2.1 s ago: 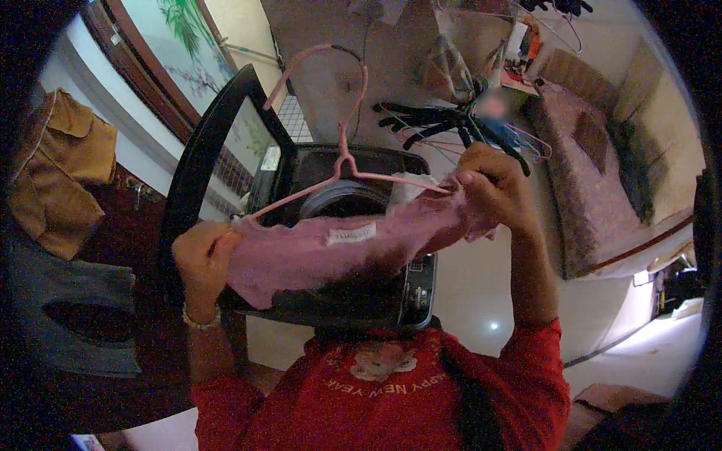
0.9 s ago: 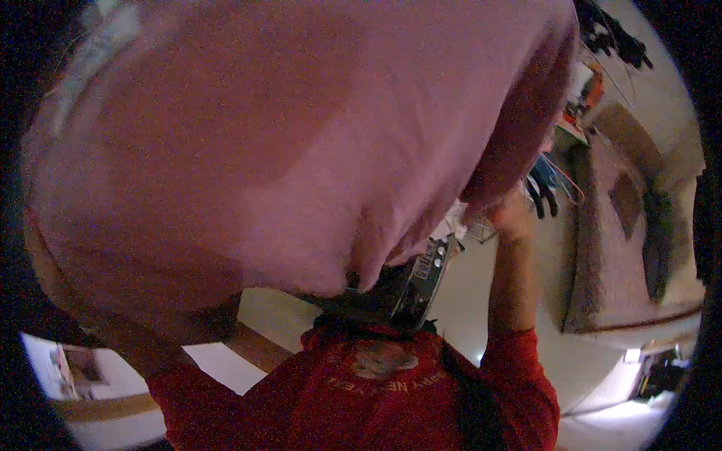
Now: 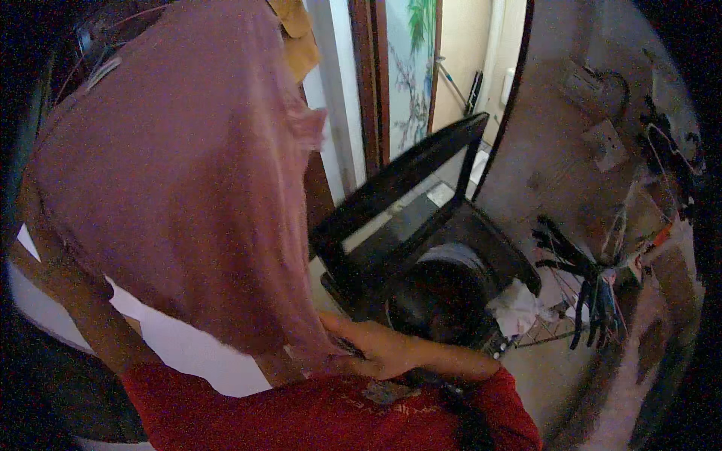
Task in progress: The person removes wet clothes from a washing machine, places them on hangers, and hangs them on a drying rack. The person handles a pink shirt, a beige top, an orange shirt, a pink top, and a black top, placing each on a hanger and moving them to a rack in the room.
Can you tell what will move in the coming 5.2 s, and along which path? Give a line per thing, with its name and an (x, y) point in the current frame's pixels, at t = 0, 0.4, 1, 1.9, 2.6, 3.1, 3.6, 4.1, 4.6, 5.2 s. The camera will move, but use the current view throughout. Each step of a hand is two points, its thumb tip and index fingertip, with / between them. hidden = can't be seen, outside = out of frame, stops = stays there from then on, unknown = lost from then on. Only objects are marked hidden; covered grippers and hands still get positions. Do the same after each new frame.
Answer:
pink T-shirt: (192, 192) (218, 95) (264, 39) (359, 118) stops
pink hanger: (111, 54) outside hidden hidden hidden hidden hidden hidden hidden hidden
gray-brown strappy top: hidden hidden hidden hidden hidden (400, 304) (415, 299) (431, 289) (444, 345) (446, 308)
left hand: (60, 146)/(70, 148) (114, 44)/(118, 51) outside (231, 183)/(232, 177) (432, 286)/(434, 286) (392, 317)/(390, 317) (416, 295)/(418, 297) (423, 266)/(427, 266) (434, 316)/(450, 300) (438, 277)/(438, 275)
right hand: (337, 363)/(312, 311) (341, 351)/(305, 307) (406, 332)/(420, 299) (474, 363)/(474, 330) (529, 417)/(526, 396) (520, 421)/(514, 410) (515, 407)/(510, 397) (521, 395)/(521, 381) (468, 361)/(471, 345) (454, 345)/(464, 338)

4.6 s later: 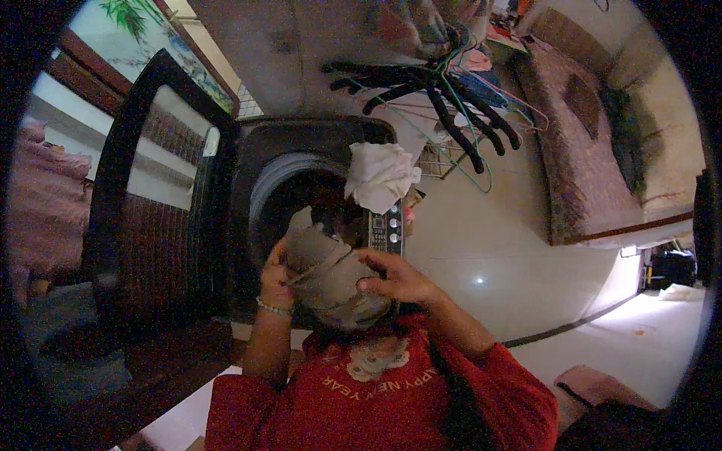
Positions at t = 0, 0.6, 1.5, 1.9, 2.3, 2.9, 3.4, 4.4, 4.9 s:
gray-brown strappy top: (329, 276) (304, 233) (324, 277) (321, 276) (290, 259) (363, 293) (434, 284) (433, 221) (448, 196)
thin pink wire hanger: (510, 104) (510, 104) (510, 104) (510, 104) (510, 104) (510, 104) (510, 104) (498, 80) (506, 89)
left hand: (284, 263)/(293, 226) (265, 213)/(265, 210) (318, 290)/(297, 293) (285, 286)/(286, 283) (165, 301)/(175, 290) (182, 232)/(191, 213) (440, 257)/(447, 258) (414, 190)/(419, 180) (457, 123)/(461, 96)
right hand: (363, 279)/(355, 255) (344, 265)/(348, 248) (349, 301)/(341, 288) (359, 286)/(359, 271) (385, 260)/(387, 256) (548, 310)/(557, 278) (455, 301)/(445, 281) (527, 87)/(528, 88) (526, 99)/(525, 101)

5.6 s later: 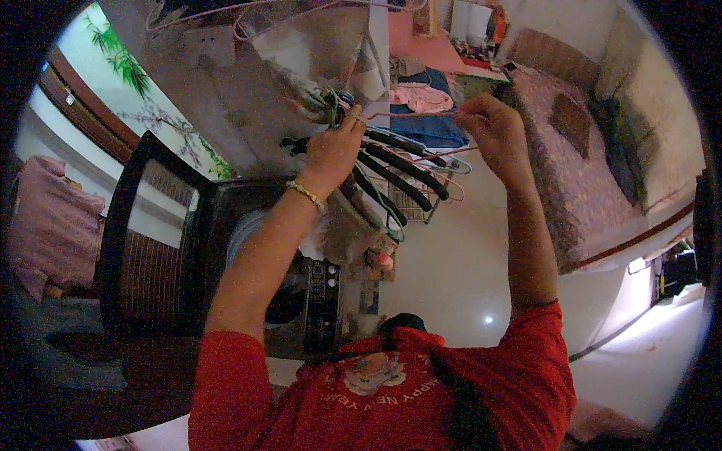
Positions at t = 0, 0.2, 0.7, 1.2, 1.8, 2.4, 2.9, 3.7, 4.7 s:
gray-brown strappy top: (344, 231) (342, 219) (334, 216) (334, 211) (326, 219) (358, 309) (385, 336) (381, 347) (385, 338)
thin pink wire hanger: (400, 129) (403, 139) (391, 131) (423, 127) (579, 218) (415, 213) (505, 336) (481, 307) (432, 331)
left hand: (349, 140)/(356, 124) (339, 131)/(345, 118) (318, 132)/(331, 111) (317, 120)/(332, 92) (313, 119)/(319, 101) (368, 252)/(382, 257) (400, 320)/(406, 323) (387, 332)/(386, 333) (335, 263)/(335, 250)
right hand: (461, 116)/(465, 117) (466, 120)/(469, 123) (459, 112)/(461, 116) (532, 123)/(530, 130) (621, 305)/(619, 301) (490, 305)/(489, 296) (570, 334)/(582, 306) (534, 285)/(535, 266) (481, 314)/(472, 305)

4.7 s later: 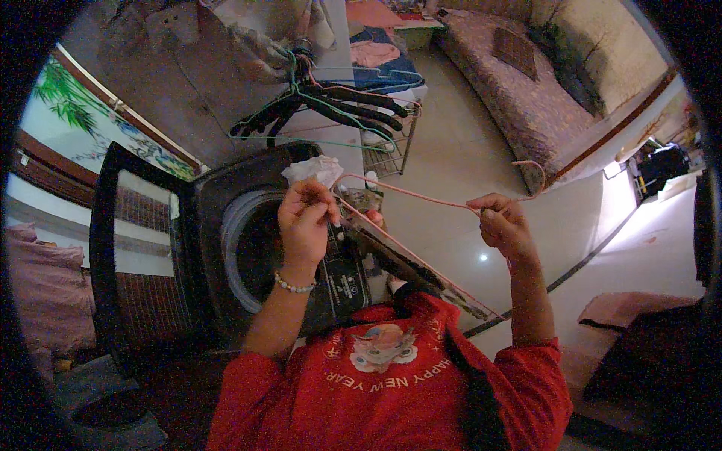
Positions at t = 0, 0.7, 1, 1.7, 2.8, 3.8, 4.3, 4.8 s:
gray-brown strappy top: (400, 265) (399, 253) (389, 245) (385, 245) (405, 246) (412, 276) (416, 299) (440, 243)
thin pink wire hanger: (446, 237) (476, 229) (466, 226) (451, 234) (463, 232) (492, 287) (453, 278) (472, 272)
beige lace bra top: hidden hidden hidden hidden (292, 220) (420, 338) (437, 312) (402, 313)
left hand: (324, 205)/(321, 190) (325, 230)/(327, 219) (262, 246)/(264, 244) (272, 227)/(275, 225) (272, 249)/(269, 219) (375, 310)/(388, 293) (421, 300)/(425, 277) (372, 255)/(401, 266)
right hand: (486, 210)/(473, 207) (523, 225)/(521, 219) (513, 245)/(511, 234) (493, 255)/(488, 248) (501, 251)/(505, 250) (498, 312)/(505, 300) (464, 303)/(468, 281) (480, 280)/(486, 261)

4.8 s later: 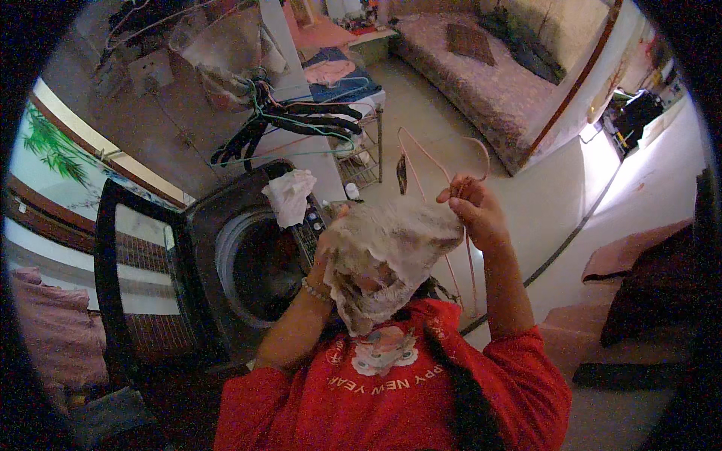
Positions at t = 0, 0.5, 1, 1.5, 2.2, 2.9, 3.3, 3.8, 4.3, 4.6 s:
gray-brown strappy top: (403, 175) (399, 217) (395, 261) hidden hidden (353, 178) (370, 199) (389, 222) hidden hidden
thin pink wire hanger: (442, 197) (419, 215) (429, 210) (410, 190) (406, 216) (409, 163) (397, 165) (400, 202) (408, 173) (398, 160)
beige lace bra top: (384, 257) (382, 217) (356, 215) (391, 237) (347, 224) (392, 203) (375, 207) (346, 230) (367, 214) (389, 209)
left hand: (346, 208)/(374, 213) (334, 197)/(365, 184) (319, 190)/(336, 169) (366, 238)/(369, 216) (340, 206)/(320, 203) (351, 237)/(357, 229) (366, 221)/(363, 192) (319, 181)/(340, 182) (335, 189)/(339, 183) (373, 205)/(356, 179)
right hand: (452, 201)/(453, 184) (414, 234)/(420, 209) (441, 207)/(446, 194) (417, 215)/(425, 198) (411, 229)/(413, 219) (416, 194)/(426, 177) (407, 196)/(416, 179) (397, 214)/(405, 192) (420, 188)/(423, 184) (416, 171)/(417, 166)

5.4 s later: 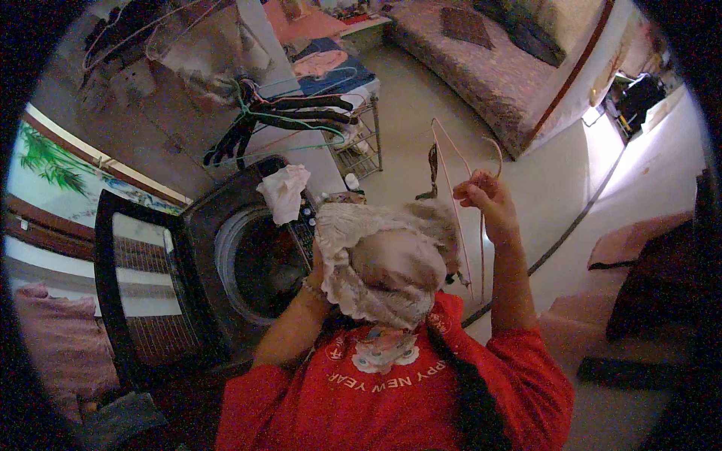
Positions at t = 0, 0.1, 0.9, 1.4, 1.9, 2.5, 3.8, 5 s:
gray-brown strappy top: (433, 180) (438, 225) (376, 160) hidden hidden (423, 268) (425, 255) (464, 213)
thin pink wire hanger: (463, 203) (465, 208) (440, 177) (435, 184) (426, 193) (440, 194) (497, 224) (480, 93)
beige lace bra top: (384, 262) (378, 261) (405, 238) (410, 240) (398, 259) (366, 239) (390, 200) (381, 234)
left hand: (342, 222)/(360, 217) (333, 218)/(354, 211) (327, 222)/(323, 202) (381, 218)/(398, 178) (385, 214)/(396, 203) (385, 238)/(401, 227) (382, 161)/(384, 166) (349, 120)/(384, 150)
right hand: (471, 187)/(472, 180) (470, 196)/(471, 191) (463, 210)/(463, 190) (442, 201)/(443, 182) (430, 226)/(433, 193) (449, 202)/(454, 171) (577, 225)/(555, 237) (387, 295)/(384, 275)

